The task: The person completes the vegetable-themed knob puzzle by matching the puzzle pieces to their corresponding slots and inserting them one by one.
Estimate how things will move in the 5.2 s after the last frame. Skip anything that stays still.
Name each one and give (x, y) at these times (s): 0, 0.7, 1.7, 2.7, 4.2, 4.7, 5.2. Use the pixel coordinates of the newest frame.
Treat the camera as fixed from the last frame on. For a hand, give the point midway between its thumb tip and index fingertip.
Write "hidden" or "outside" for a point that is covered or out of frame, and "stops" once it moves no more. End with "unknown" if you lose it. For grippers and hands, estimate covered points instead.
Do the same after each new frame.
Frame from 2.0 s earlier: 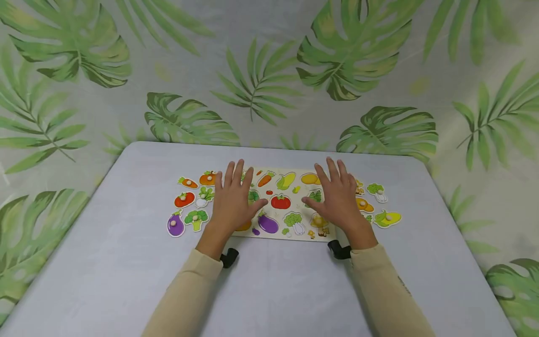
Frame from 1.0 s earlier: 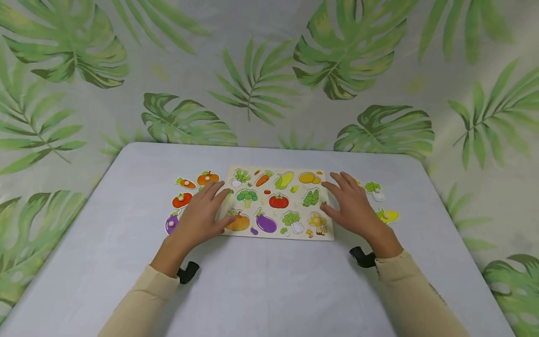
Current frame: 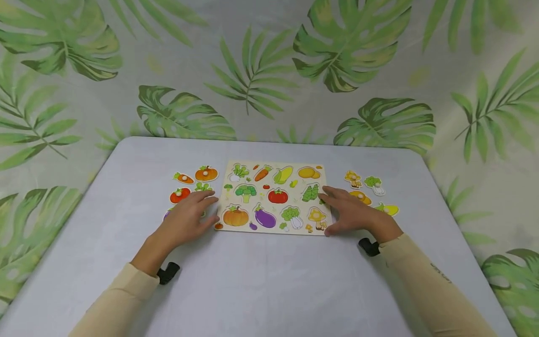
orange pumpkin puzzle piece: (206, 174) (206, 174) (206, 174) (207, 174) (218, 164) (228, 169) (236, 174)
left hand: (223, 209) (213, 185) (213, 173) (213, 174) (223, 165) (234, 171) (241, 175)

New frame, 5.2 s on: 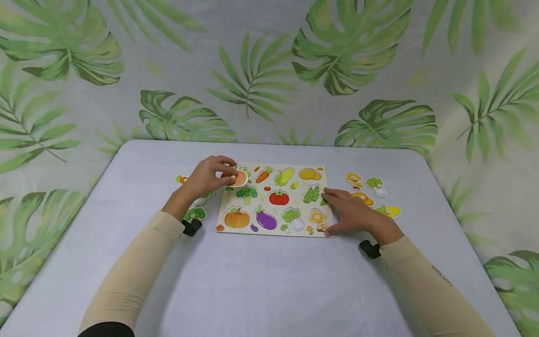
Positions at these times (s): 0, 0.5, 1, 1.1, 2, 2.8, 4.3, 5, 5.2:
orange pumpkin puzzle piece: (236, 178) (239, 182) (241, 189) (242, 191) (240, 215) (237, 218) stops
left hand: (241, 178) (245, 181) (248, 187) (248, 189) (246, 213) (245, 217) stops

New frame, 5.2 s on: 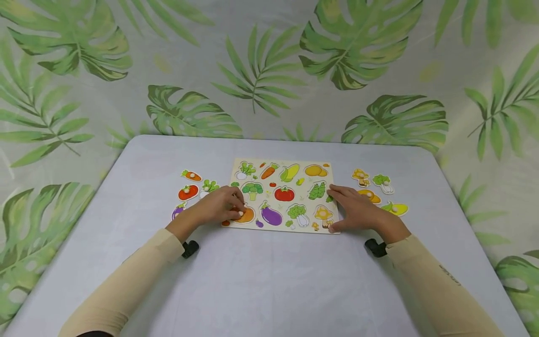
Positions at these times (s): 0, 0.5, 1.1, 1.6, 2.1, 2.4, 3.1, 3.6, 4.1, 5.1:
green broccoli puzzle piece: hidden hidden (200, 212) (200, 212) (200, 212) (200, 212) (200, 210) (200, 211) (203, 207) (225, 199)
left hand: (248, 214) (247, 212) (228, 198) (216, 195) (206, 202) (203, 209) (206, 212) (206, 213) (208, 206) (231, 199)

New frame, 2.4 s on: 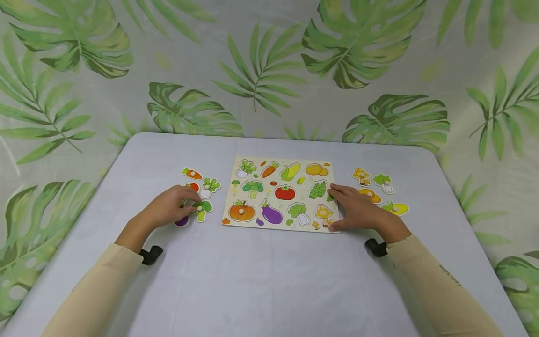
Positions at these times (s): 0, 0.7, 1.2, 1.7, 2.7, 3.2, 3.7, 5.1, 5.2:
green broccoli puzzle piece: (200, 210) (200, 209) (201, 209) (204, 205) (226, 197) (239, 192) (250, 190) stops
left hand: (204, 207) (206, 210) (207, 211) (209, 204) (232, 198) (244, 194) (254, 190) (258, 188) (258, 188)

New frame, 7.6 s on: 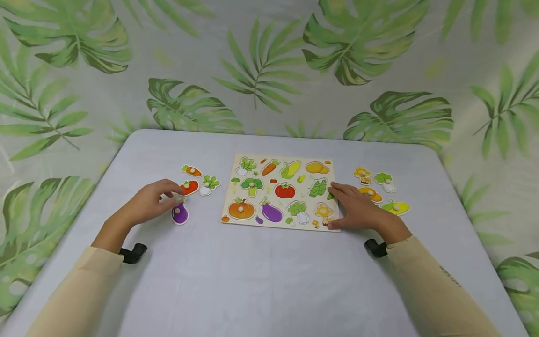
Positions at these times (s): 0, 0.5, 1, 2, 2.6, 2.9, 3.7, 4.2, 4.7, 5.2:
purple eggplant puzzle piece: (179, 213) (179, 213) (179, 215) (184, 211) (194, 203) (205, 203) (234, 202) (249, 204) (266, 211) (269, 213)
left hand: (187, 199) (184, 211) (184, 212) (186, 213) (197, 204) (208, 204) (237, 202) (253, 202) (270, 208) (272, 210)

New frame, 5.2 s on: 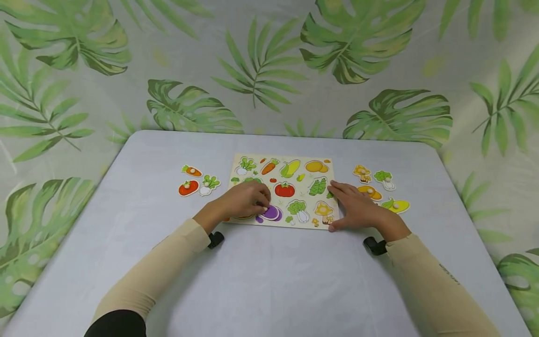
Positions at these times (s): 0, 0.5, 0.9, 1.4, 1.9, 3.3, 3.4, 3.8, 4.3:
left hand: (272, 209) (274, 210) (275, 212) (275, 212) (272, 210) (195, 171) (198, 171) stops

